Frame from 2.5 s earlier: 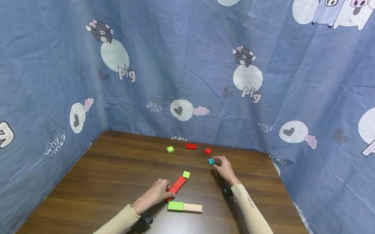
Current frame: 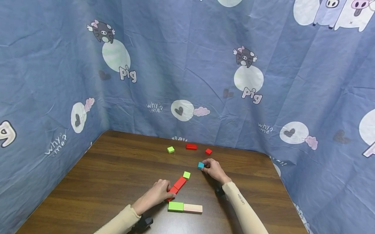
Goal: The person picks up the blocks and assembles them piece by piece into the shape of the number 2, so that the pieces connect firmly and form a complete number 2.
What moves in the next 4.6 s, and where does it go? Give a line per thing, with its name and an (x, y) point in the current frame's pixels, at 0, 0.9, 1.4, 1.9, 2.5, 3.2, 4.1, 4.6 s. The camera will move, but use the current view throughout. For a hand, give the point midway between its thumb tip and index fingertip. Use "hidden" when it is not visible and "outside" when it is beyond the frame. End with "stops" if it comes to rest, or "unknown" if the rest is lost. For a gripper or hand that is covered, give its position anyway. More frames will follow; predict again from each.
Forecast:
small blue square block: (201, 165) (194, 168) (191, 168) stops
right hand: (196, 166) (189, 168) stops

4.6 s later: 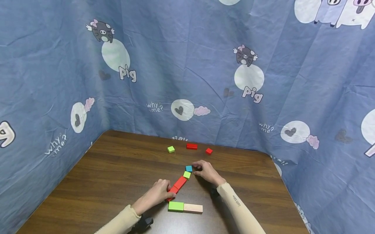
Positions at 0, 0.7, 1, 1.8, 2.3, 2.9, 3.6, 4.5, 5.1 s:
small red square block: (209, 151) (209, 151) (209, 151) (209, 151) (209, 151) (209, 151) (206, 154) (199, 158) (193, 159)
right hand: (187, 168) (197, 165) (201, 161) (205, 155) (205, 151) (204, 151) (202, 154) (195, 157) (189, 159)

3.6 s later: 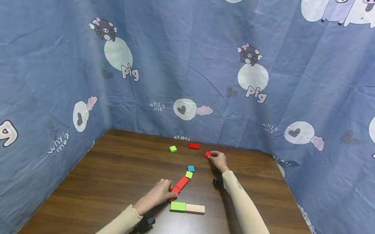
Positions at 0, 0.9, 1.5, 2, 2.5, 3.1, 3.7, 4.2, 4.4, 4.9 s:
small red square block: (208, 154) (201, 158) (195, 159) (193, 161) (191, 162) stops
right hand: (204, 154) (197, 157) (191, 159) (189, 159) (187, 159) (186, 160) (186, 161) (186, 160) (187, 159) (191, 159)

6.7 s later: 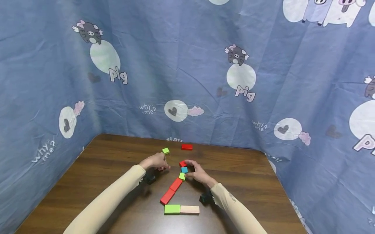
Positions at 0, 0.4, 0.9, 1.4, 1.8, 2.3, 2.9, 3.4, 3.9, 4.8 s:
long red rectangular block: (187, 147) (187, 147) (187, 147) (187, 147) (188, 147) (188, 148) (185, 150) (184, 151) (182, 153) (178, 157)
left hand: (162, 167) (168, 153) (176, 145) (179, 145) (180, 146) (179, 146) (177, 148) (175, 151) (175, 152) (171, 156)

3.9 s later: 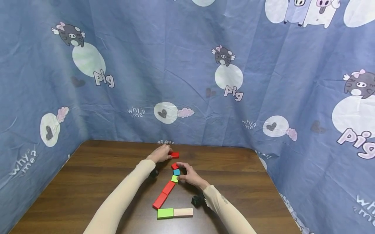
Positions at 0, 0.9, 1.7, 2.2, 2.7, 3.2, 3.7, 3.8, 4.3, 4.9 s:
long red rectangular block: (174, 155) (169, 159) (167, 162) stops
left hand: (167, 155) (162, 159) (160, 161) (159, 162) (159, 163) (159, 163) (159, 163) (159, 163) (161, 160) (156, 153)

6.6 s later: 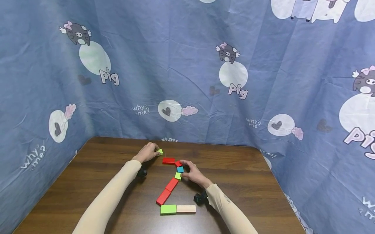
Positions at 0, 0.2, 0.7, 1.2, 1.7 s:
small green square block: (160, 151) (159, 152) (158, 155) (158, 159) (159, 160)

